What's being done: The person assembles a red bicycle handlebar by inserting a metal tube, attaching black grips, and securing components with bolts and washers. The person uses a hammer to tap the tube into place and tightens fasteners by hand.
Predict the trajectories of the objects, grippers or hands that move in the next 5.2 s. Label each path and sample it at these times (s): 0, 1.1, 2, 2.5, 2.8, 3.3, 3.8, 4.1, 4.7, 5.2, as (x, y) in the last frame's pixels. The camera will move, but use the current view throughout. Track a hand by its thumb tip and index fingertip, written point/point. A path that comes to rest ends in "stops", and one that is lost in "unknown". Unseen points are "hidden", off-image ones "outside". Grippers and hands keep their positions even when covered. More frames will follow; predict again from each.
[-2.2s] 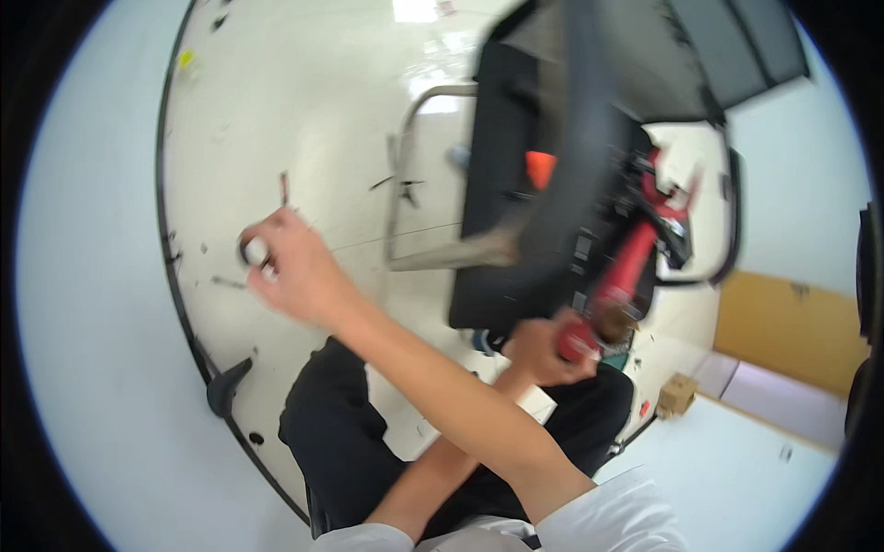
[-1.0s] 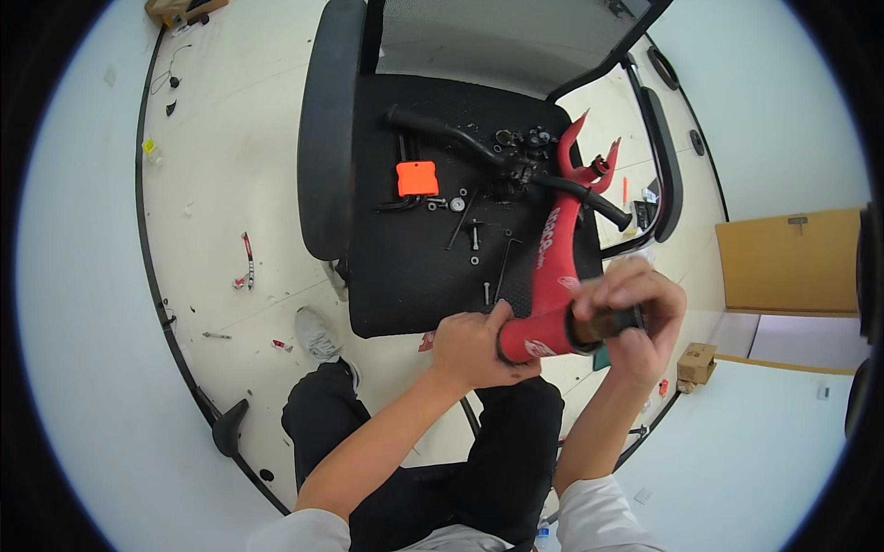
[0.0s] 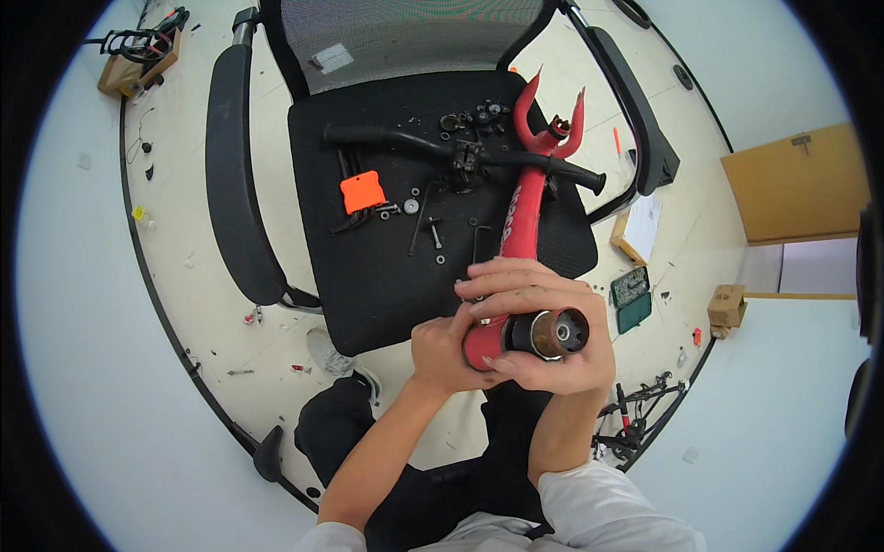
red bicycle frame: (522, 221) (522, 239) stops
red bicycle fork with rusty tube: (552, 333) (576, 295) (580, 278) (576, 292) (576, 281) (573, 281) (573, 289) (578, 298) (575, 301) (569, 292)
black headset bearing ring: (525, 334) (540, 320) (538, 312) (689, 286) (649, 313) (630, 293) (610, 297) (591, 309) (554, 325) (547, 322)
left hand: (522, 357)/(483, 304) (526, 340)/(483, 325) (529, 339)/(490, 321) (529, 341)/(492, 322) (530, 338)/(494, 322) (528, 338)/(497, 317) (532, 341)/(496, 322) (535, 345)/(495, 330) (522, 347)/(491, 327) (526, 344)/(491, 327)
right hand: (503, 373)/(480, 313) (555, 348)/(568, 297) (542, 342)/(555, 287) (676, 310)/(686, 247) (645, 323)/(645, 274) (602, 331)/(613, 256) (576, 332)/(573, 279) (566, 330)/(553, 285) (529, 337)/(526, 302) (543, 356)/(560, 290)

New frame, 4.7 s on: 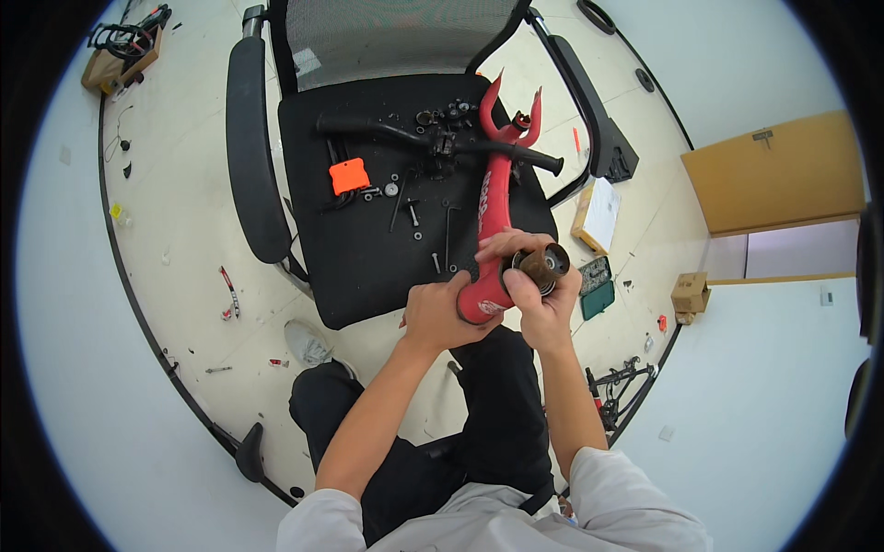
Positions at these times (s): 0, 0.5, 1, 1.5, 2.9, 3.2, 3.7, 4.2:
red bicycle frame: (496, 204) (496, 207) (498, 207) (500, 208) (409, 231) (371, 292) stops
red bicycle fork with rusty tube: (541, 266) (536, 258) (542, 271) (569, 232) (340, 328) (343, 326) (351, 326) (353, 325)
black headset bearing ring: (526, 269) (520, 268) (599, 243) hidden hidden (410, 233) (395, 209) (392, 220)
left hand: (496, 311)/(468, 293) (500, 307)/(468, 292) (503, 310)/(473, 294) (506, 304)/(482, 274) (360, 354)/(346, 343) stops
right hand: (506, 280)/(501, 252) (519, 296)/(529, 241) (587, 268)/(580, 214) (589, 244)/(592, 207) (397, 276)/(418, 244) (394, 252)/(402, 210) (383, 244)/(377, 201) (386, 254)/(373, 217)

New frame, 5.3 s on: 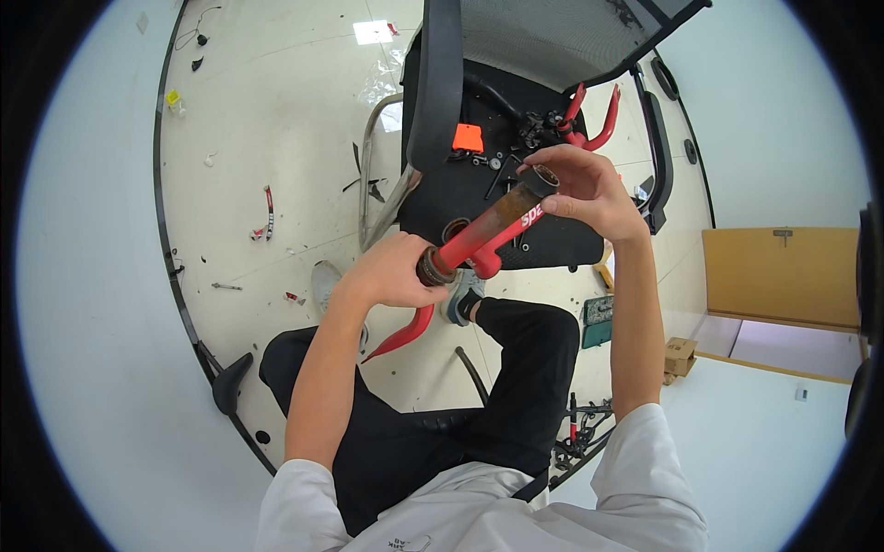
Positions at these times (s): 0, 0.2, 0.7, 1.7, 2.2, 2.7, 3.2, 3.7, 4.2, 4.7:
red bicycle frame: (528, 221) (528, 221) (528, 221) (551, 184) (606, 176) (613, 182) (591, 194) (583, 188) (580, 187) (559, 208)
red bicycle fork with rusty tube: (437, 265) (439, 265) (449, 253) (449, 237) (458, 254) (485, 243) (497, 230) (509, 221) (510, 225) (450, 289)
black headset bearing ring: (540, 181) (531, 193) (437, 260) (436, 244) (443, 259) (469, 246) (482, 233) (492, 225) (494, 230) (488, 242)
left hand: (436, 293)/(424, 279) (438, 293)/(428, 278) (439, 286)/(432, 269) (463, 257)/(443, 232) (465, 276)/(444, 261) (486, 264)/(471, 243) (497, 259)/(474, 234) (500, 247)/(485, 229) (502, 244)/(481, 225) (511, 262)/(492, 236)
right hand: (543, 209)/(529, 161) (535, 228)/(518, 181) (453, 273)/(445, 226) (515, 241)/(502, 208) (575, 194)/(597, 153) (580, 202)/(597, 161) (563, 213)/(578, 176) (560, 215)/(561, 179) (556, 216)/(559, 179) (544, 239)/(536, 200)

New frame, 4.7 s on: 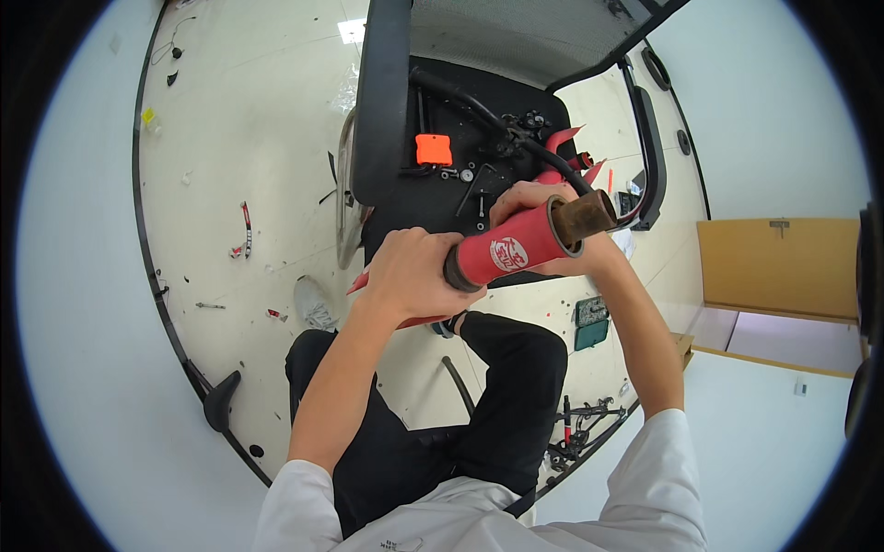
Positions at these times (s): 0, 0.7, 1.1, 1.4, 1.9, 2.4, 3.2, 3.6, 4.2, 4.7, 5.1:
red bicycle frame: (525, 237) (513, 235) (512, 212) (525, 239) (539, 226) (525, 224) (534, 220) (535, 224) (529, 225) (535, 226) (539, 223)
red bicycle fork with rusty tube: (414, 319) (361, 277) (546, 220) (555, 314) (509, 318) (501, 292) (536, 274) (542, 262) (541, 255) (549, 269) (542, 261)
black headset bearing ring: (454, 266) (458, 264) (435, 271) (450, 314) hidden hidden hidden hidden hidden hidden hidden
black handlebar with stem: (512, 139) (512, 139) (512, 139) (512, 139) (512, 139) (509, 139) (587, 130) (616, 230) (610, 236) (613, 261) (607, 242)
left hand: (480, 288)/(459, 259) (490, 285)/(462, 238) (476, 286)/(454, 243) (486, 327)/(470, 283) (481, 332)/(462, 288) (474, 319)/(455, 284) (487, 311)/(466, 281) (493, 307)/(468, 279) stops
right hand: (514, 264)/(504, 222) (508, 262)/(500, 221) (524, 237)/(540, 206) (522, 272)/(526, 268) (570, 245)/(571, 245) (523, 157)/(526, 140) (561, 143)/(569, 109) (618, 263)/(615, 177) (623, 271)/(607, 202) (616, 302)/(610, 252) (619, 272)/(599, 213)

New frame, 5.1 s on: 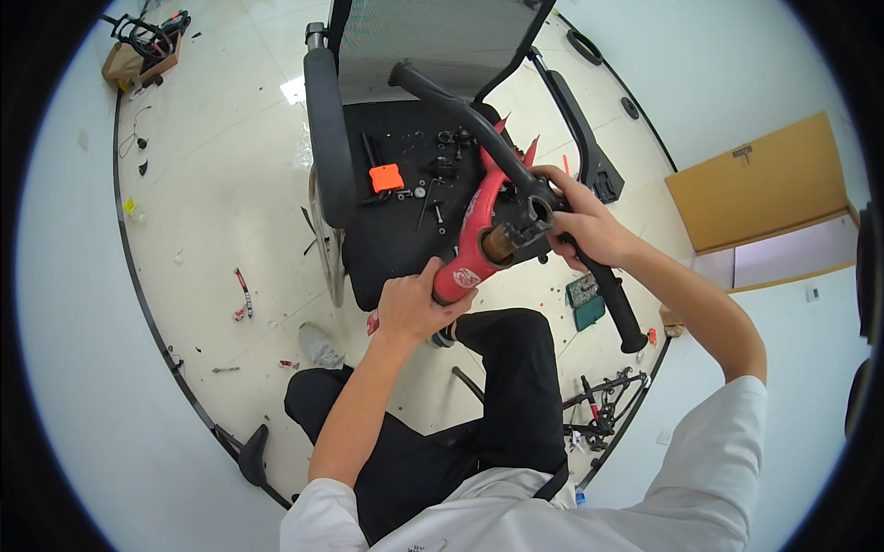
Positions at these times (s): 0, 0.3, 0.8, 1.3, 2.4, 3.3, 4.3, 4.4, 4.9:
red bicycle frame: (481, 211) (472, 214) (476, 218) (480, 220) (490, 218) (485, 240) (494, 236) (493, 235) (499, 188)
red bicycle fork with rusty tube: (497, 244) (484, 244) (481, 251) (496, 259) (518, 265) (509, 299) (400, 306) (396, 307) (498, 267)
black handlebar with stem: (540, 207) (531, 205) (519, 206) (536, 218) (561, 220) (558, 226) (438, 146) (438, 149) (451, 145)
left hand: (471, 293)/(440, 279) (465, 292)/(435, 277) (464, 296)/(434, 279) (472, 306)/(444, 282) (489, 312)/(463, 288) (479, 329)/(462, 300) (486, 344)/(475, 315) (485, 344)/(473, 313) (468, 323)/(450, 292)
right hand: (554, 226)/(525, 186) (548, 237)/(523, 203) (532, 231)/(497, 183) (552, 243)/(516, 190) (581, 248)/(541, 192) (587, 250)/(526, 210) (445, 146)/(449, 150) (456, 145)/(456, 145) (485, 272)/(480, 237)

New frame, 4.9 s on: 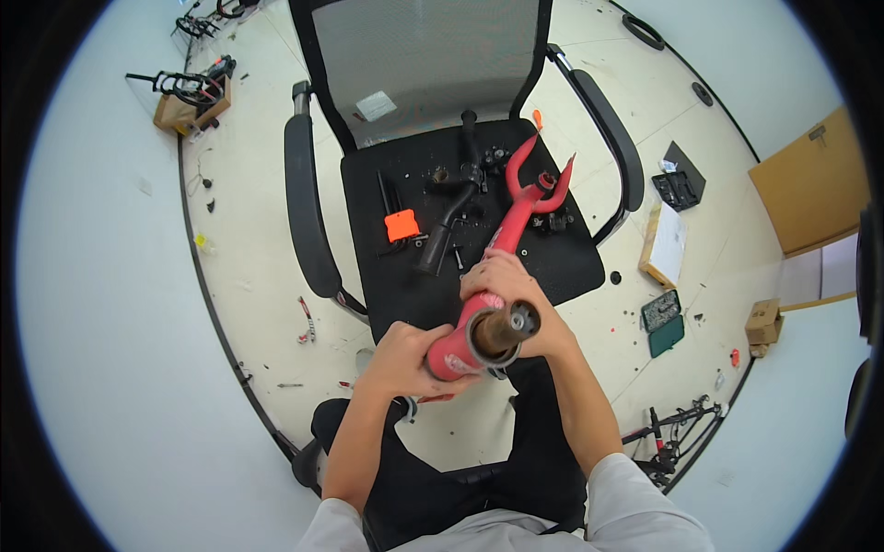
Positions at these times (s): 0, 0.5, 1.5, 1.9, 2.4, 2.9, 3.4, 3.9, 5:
red bicycle frame: (508, 235) (557, 221) (473, 255) (486, 240) stops
red bicycle fork with rusty tube: (503, 328) (387, 399) (429, 138) (412, 154) (422, 136) stops
black handlebar with stem: (470, 177) (470, 177) (470, 177) (470, 177) (470, 177) (450, 173) (434, 239) (394, 291) (444, 267)
black hex key: (489, 280) (489, 280) (489, 280) (489, 280) (489, 280) (485, 280) (481, 280) (528, 254) (474, 256)
left hand: (472, 383)/(458, 348) (401, 415)/(383, 397) (406, 108)/(429, 138) (379, 138)/(412, 140) (431, 144)/(423, 152) (445, 200)/(433, 174) (403, 264)/(427, 231) (382, 293)/(418, 287) (433, 249)/(448, 257)
right hand: (479, 338)/(476, 299) (487, 309)/(501, 282) (421, 340)/(405, 316) (427, 344)/(410, 321) (431, 348)/(412, 323) (466, 292)/(463, 275) (492, 265)/(498, 258) (535, 249)/(535, 249) (478, 261)/(472, 254)

